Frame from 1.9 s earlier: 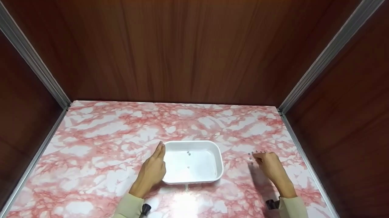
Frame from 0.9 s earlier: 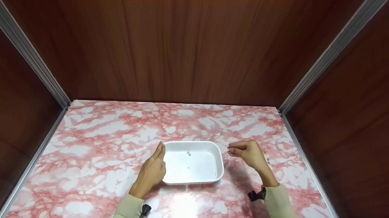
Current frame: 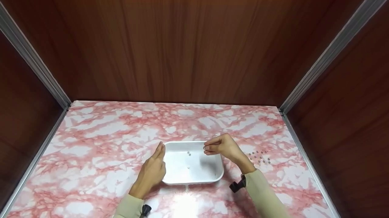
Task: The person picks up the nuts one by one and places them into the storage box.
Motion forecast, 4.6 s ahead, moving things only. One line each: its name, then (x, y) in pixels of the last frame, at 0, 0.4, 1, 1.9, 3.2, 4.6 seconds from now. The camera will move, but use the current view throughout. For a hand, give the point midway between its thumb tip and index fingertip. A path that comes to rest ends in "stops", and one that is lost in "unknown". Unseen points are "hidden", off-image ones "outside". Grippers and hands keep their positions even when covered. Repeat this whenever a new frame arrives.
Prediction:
small metal nut: (204, 148) (197, 150) (195, 149) (179, 158) stops
right hand: (208, 145) (201, 146) (198, 146) (220, 143) (256, 164) (256, 167)

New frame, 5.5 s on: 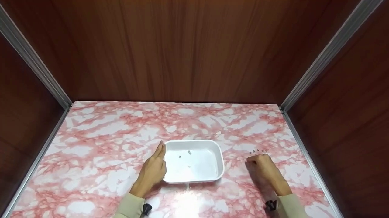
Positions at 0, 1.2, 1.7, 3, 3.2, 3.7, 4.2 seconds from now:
small metal nut: hidden (225, 151) (214, 150) (195, 149) (187, 154) stops
right hand: (252, 162) (228, 148) (218, 147) (198, 145) (198, 145) (203, 140) (221, 139)

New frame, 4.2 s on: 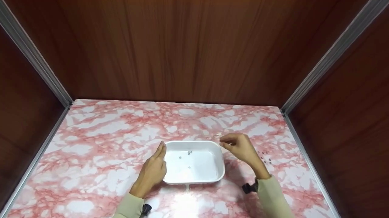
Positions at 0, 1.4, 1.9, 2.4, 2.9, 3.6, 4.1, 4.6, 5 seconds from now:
small metal nut: (265, 162) hidden hidden hidden hidden hidden hidden (241, 148) (230, 146)
right hand: (222, 140) (267, 158) (267, 161) (268, 162) (269, 162) (266, 161) (256, 153) (243, 146) (234, 142)

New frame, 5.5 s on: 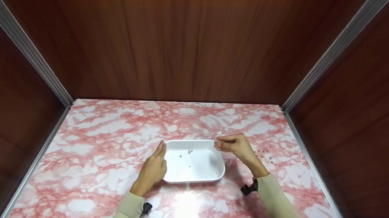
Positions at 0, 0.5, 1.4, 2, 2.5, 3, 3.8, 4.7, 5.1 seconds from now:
small metal nut: (215, 144) (202, 144) (194, 146) (189, 156) stops
right hand: (220, 139) (207, 141) (197, 142) (200, 142) (211, 140) (233, 140) (270, 156) (277, 163) (276, 162)

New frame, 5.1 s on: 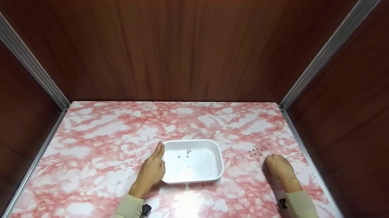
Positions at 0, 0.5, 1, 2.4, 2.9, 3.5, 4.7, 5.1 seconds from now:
small metal nut: hidden hidden hidden hidden hidden (214, 144) (190, 151) (191, 151)
right hand: (274, 160) (272, 161) (272, 162) (247, 143) (234, 140) (216, 141) (194, 148) (195, 148)

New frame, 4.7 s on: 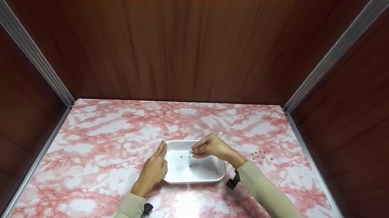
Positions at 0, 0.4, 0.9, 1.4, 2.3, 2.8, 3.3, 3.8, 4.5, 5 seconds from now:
small metal nut: (261, 162) (261, 162) (261, 162) (261, 162) hidden hidden hidden hidden hidden (243, 148)
right hand: (196, 149) (197, 148) (198, 148) (210, 146) (259, 153) (265, 161) (263, 163) (263, 165) (263, 155) (249, 150)

